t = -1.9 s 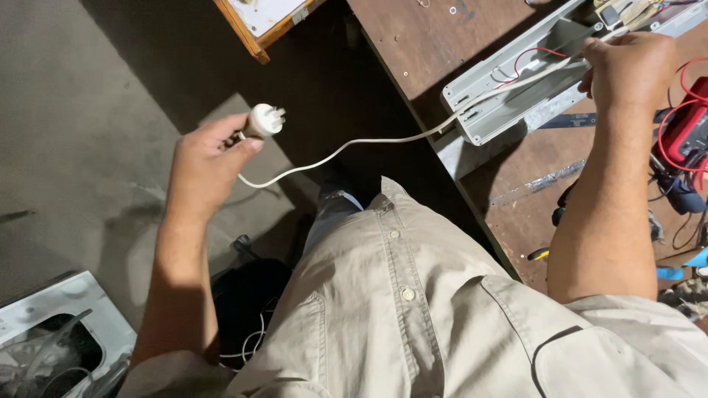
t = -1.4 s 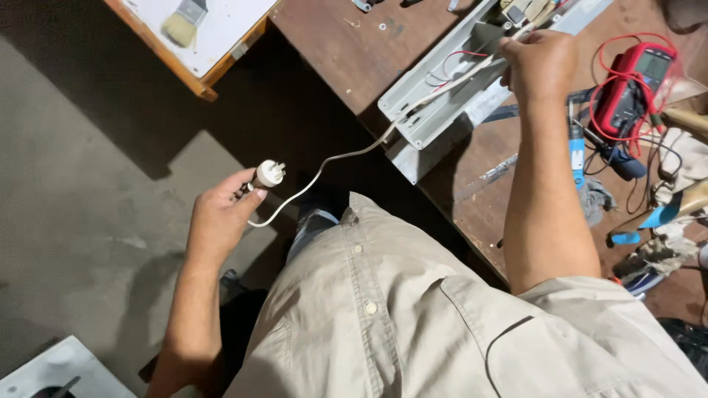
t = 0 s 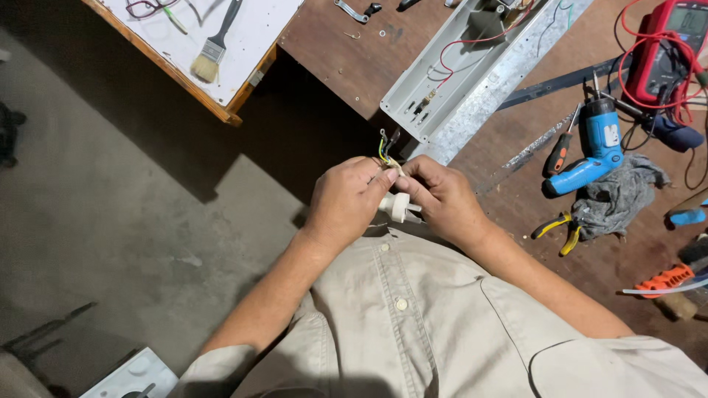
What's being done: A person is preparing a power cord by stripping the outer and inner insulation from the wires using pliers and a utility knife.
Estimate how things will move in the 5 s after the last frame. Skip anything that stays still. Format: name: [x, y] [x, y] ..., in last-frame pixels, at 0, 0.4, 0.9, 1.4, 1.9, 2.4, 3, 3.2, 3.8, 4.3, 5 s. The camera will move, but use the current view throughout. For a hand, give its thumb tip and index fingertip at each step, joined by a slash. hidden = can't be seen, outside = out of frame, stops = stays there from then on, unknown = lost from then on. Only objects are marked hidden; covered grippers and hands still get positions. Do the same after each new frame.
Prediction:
white power cord with plug: [398, 206] [398, 213] [396, 212] [400, 214] [391, 214] [390, 231] [383, 230] [385, 232] [389, 222] [355, 172] [321, 124]
beige tape sleeve with label: [392, 164] [397, 177] [393, 183] [393, 191] [392, 194] [402, 205] [401, 214] [405, 213] [406, 209] [391, 176] [372, 152]
left hand: [394, 172]/[388, 180] [397, 181]/[381, 202] [390, 184]/[387, 204] [392, 185]/[391, 203] [393, 180]/[395, 184] [403, 208]/[400, 194] [391, 203]/[398, 194] [396, 205]/[408, 190] [399, 198]/[389, 199] [365, 138]/[366, 144] [338, 98]/[330, 97]
right hand: [399, 180]/[399, 181] [412, 181]/[418, 201] [405, 194]/[410, 210] [415, 199]/[419, 220] [417, 211]/[421, 213] [413, 206]/[408, 197] [415, 210]/[407, 204] [418, 208]/[411, 208] [418, 204]/[414, 205] [392, 159]/[397, 151] [362, 115]/[367, 115]

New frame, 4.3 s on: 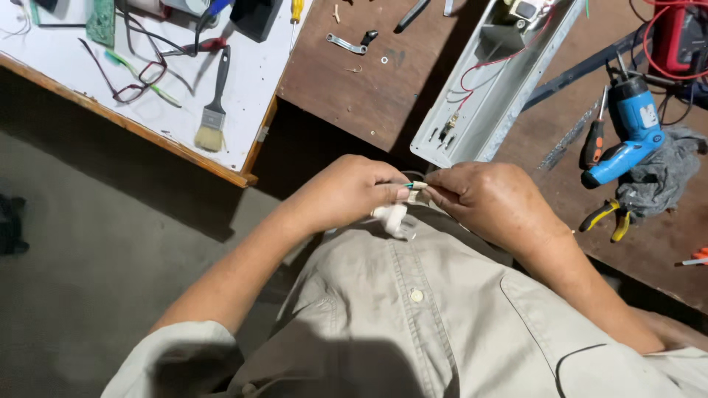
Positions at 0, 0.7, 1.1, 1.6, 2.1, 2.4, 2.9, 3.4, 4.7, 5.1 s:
white power cord with plug: [395, 214] [350, 176] [338, 171] [354, 163] [360, 150] [302, 144] [363, 158] [378, 188] [414, 194] [419, 204]
beige tape sleeve with label: [418, 192] [395, 176] [383, 172] [399, 150] [394, 145] [328, 50] outside stops
left hand: [401, 182]/[400, 185] [362, 147]/[353, 146] [352, 135]/[343, 141] [371, 140]/[367, 148] [375, 118]/[377, 128] [302, 23]/[310, 38] [377, 118]/[388, 101] [393, 176]/[387, 181] [418, 178]/[420, 180] [424, 183]/[426, 179]
right hand: [430, 193]/[430, 181] [391, 158]/[393, 153] [376, 162]/[383, 157] [381, 148]/[387, 154] [384, 153]/[381, 175] [396, 161]/[391, 182] [398, 159]/[394, 176] [389, 199]/[386, 193] [413, 206]/[407, 214] [410, 213]/[405, 217]

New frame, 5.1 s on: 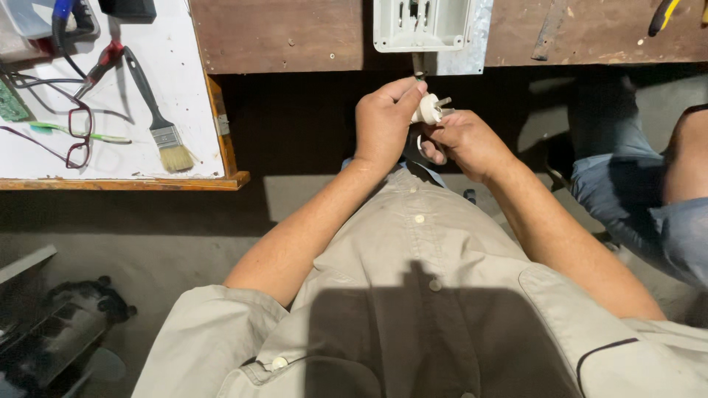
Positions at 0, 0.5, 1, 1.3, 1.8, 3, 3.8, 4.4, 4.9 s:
white power cord with plug: [427, 113] [422, 111] [417, 111] [419, 111] [425, 111] [406, 110] [395, 119] [395, 110] [394, 113]
left hand: [421, 85]/[421, 79] [413, 88]/[417, 85] [409, 88]/[414, 85] [412, 87]/[416, 84] [415, 88]/[418, 84] [405, 82]/[404, 76] [411, 89]/[407, 95] [416, 88]/[410, 96] [415, 89]/[409, 89]
right hand: [421, 128]/[418, 136] [421, 131]/[411, 134] [418, 125]/[418, 139] [421, 123]/[424, 139] [426, 119]/[428, 135] [407, 94]/[398, 98] [411, 95]/[400, 102] [409, 90]/[399, 98] [411, 95]/[409, 96]

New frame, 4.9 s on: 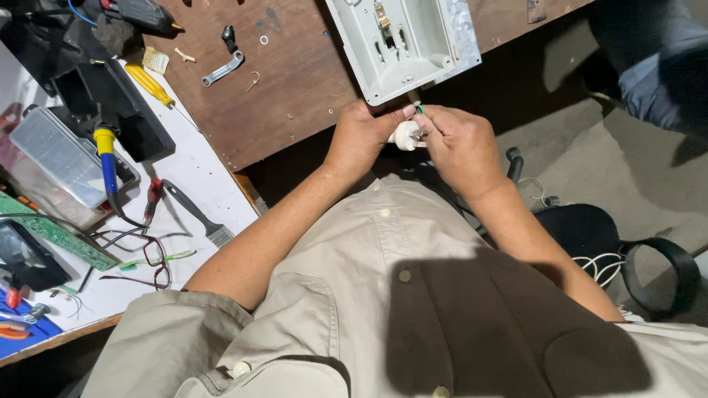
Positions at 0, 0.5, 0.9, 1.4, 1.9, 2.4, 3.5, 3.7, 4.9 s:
white power cord with plug: [406, 136] [403, 133] [406, 132] [406, 128] [402, 128] [408, 157] [402, 125] [400, 125] [419, 138]
left hand: [417, 106]/[412, 107] [414, 106]/[408, 116] [414, 103]/[408, 116] [418, 98]/[411, 112] [417, 98]/[409, 111] [425, 115]/[415, 125] [419, 104]/[414, 113] [422, 100]/[416, 112] [409, 107]/[407, 109]
right hand: [416, 115]/[414, 115] [417, 109]/[414, 117] [418, 108]/[417, 114] [424, 117]/[417, 115] [412, 121]/[413, 114] [421, 111]/[422, 114] [415, 118]/[417, 116] [414, 115]/[415, 114] [451, 156]/[438, 163]

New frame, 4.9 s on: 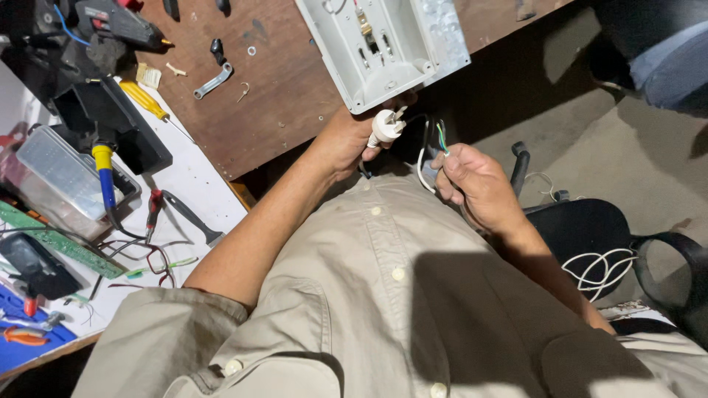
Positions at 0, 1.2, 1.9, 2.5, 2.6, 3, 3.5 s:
white power cord with plug: [412, 142] [371, 131] [397, 116] [396, 122] [395, 122] [397, 119] [401, 103]
left hand: [398, 111]/[397, 113] [265, 196]/[294, 165] [379, 185]/[359, 157] [384, 173]/[374, 152] [384, 170]/[377, 150] [379, 144]/[397, 142] [396, 134]/[377, 96]
right hand: [445, 158]/[433, 166] outside outside outside outside outside outside

